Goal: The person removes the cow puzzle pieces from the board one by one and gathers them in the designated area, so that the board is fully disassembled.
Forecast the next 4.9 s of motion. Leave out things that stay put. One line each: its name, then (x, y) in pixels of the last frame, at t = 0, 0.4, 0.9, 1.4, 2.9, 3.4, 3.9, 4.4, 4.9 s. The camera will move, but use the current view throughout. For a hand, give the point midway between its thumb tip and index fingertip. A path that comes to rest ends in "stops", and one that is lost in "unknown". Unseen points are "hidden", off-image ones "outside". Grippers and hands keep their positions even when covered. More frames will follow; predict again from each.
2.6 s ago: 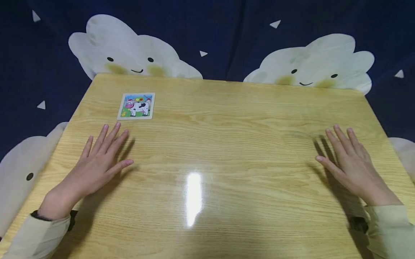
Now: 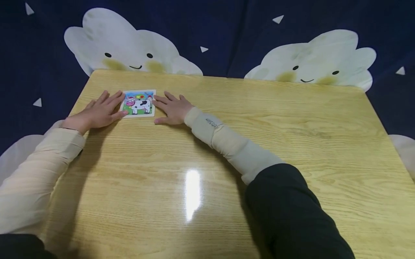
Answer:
square cow puzzle board: (137, 104) (146, 106) (162, 111) (180, 118) (221, 143) (230, 151) stops
blue puzzle piece with cow horns: (130, 96) (139, 98) (155, 104) (172, 110) (212, 133) (220, 140) stops
blue puzzle piece with yellow and red spots: (139, 96) (148, 98) (164, 103) (181, 110) (222, 133) (230, 140) stops
blue puzzle piece with windmill: (149, 96) (158, 98) (174, 103) (191, 111) (232, 135) (240, 141) stops
puzzle piece with pink cow snout: (129, 103) (137, 105) (153, 111) (171, 117) (211, 142) (220, 149) stops
white puzzle piece with cow torso: (138, 104) (146, 106) (163, 111) (180, 118) (221, 143) (230, 150) (231, 151) (231, 153) hidden
puzzle piece with black-spotted cow rump: (147, 104) (155, 105) (171, 111) (189, 118) (231, 144) (239, 150) (240, 152) stops
left hand: (129, 102) (137, 104) (152, 110) unknown

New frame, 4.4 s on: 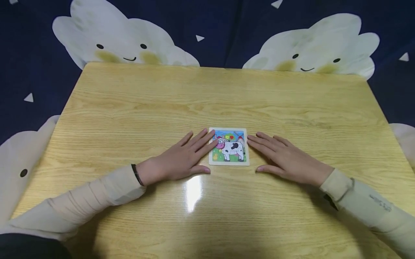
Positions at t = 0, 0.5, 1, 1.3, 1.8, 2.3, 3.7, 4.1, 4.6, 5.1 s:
blue puzzle piece with cow horns: (219, 135) (219, 135) (219, 135) (218, 134) (218, 134) (220, 131) (267, 126) hidden hidden hidden
left hand: (217, 155) (240, 169) stops
right hand: (254, 154) (238, 135) (218, 127) (216, 127) (216, 129) (219, 129) (265, 122) (244, 125) (229, 130) (230, 130)

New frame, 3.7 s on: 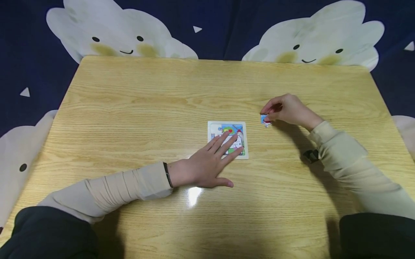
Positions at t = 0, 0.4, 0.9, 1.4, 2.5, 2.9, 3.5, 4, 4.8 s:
blue puzzle piece with yellow and red spots: (227, 129) (227, 129) (228, 130) (228, 129) (254, 117) (282, 118) (292, 120) stops
right hand: (265, 116) (243, 120) (228, 124) (228, 124) (254, 115) (283, 116) (292, 118) (287, 115) (241, 124)

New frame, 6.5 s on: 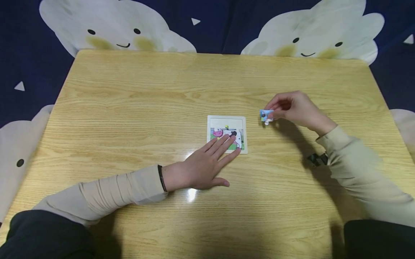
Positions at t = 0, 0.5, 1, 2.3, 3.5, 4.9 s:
blue puzzle piece with windmill: (267, 116) (310, 116) (317, 118) stops
puzzle piece with pink cow snout: (217, 133) (217, 133) (217, 133) (217, 133) (218, 133) (265, 126)
right hand: (269, 113) (311, 112) (317, 114) (239, 122) (221, 129) (268, 124)

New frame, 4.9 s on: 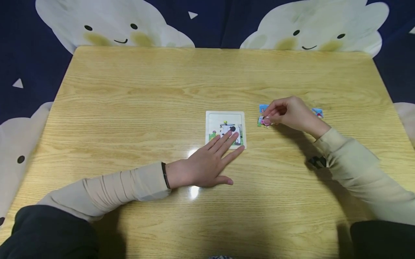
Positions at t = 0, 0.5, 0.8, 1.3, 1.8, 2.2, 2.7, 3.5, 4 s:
white puzzle piece with cow torso: (225, 129) (225, 129) (225, 129) (225, 129) (225, 129) (225, 129) (226, 128) (226, 129) (248, 120)
right hand: (267, 119) (270, 123) (269, 122) (249, 119) (231, 122) (227, 121) (228, 120) (229, 125) (252, 113)

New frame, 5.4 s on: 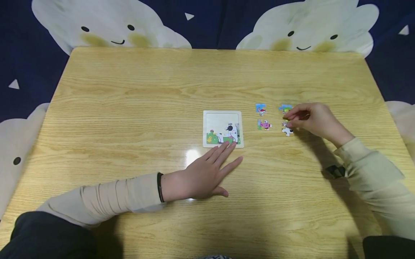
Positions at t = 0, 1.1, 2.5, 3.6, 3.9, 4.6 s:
puzzle piece with black-spotted cow rump: (233, 128) (233, 128) (247, 124) (313, 128) (315, 131) (314, 134)
right hand: (288, 121) (238, 123) (250, 121) (315, 125) (316, 127) (299, 124)

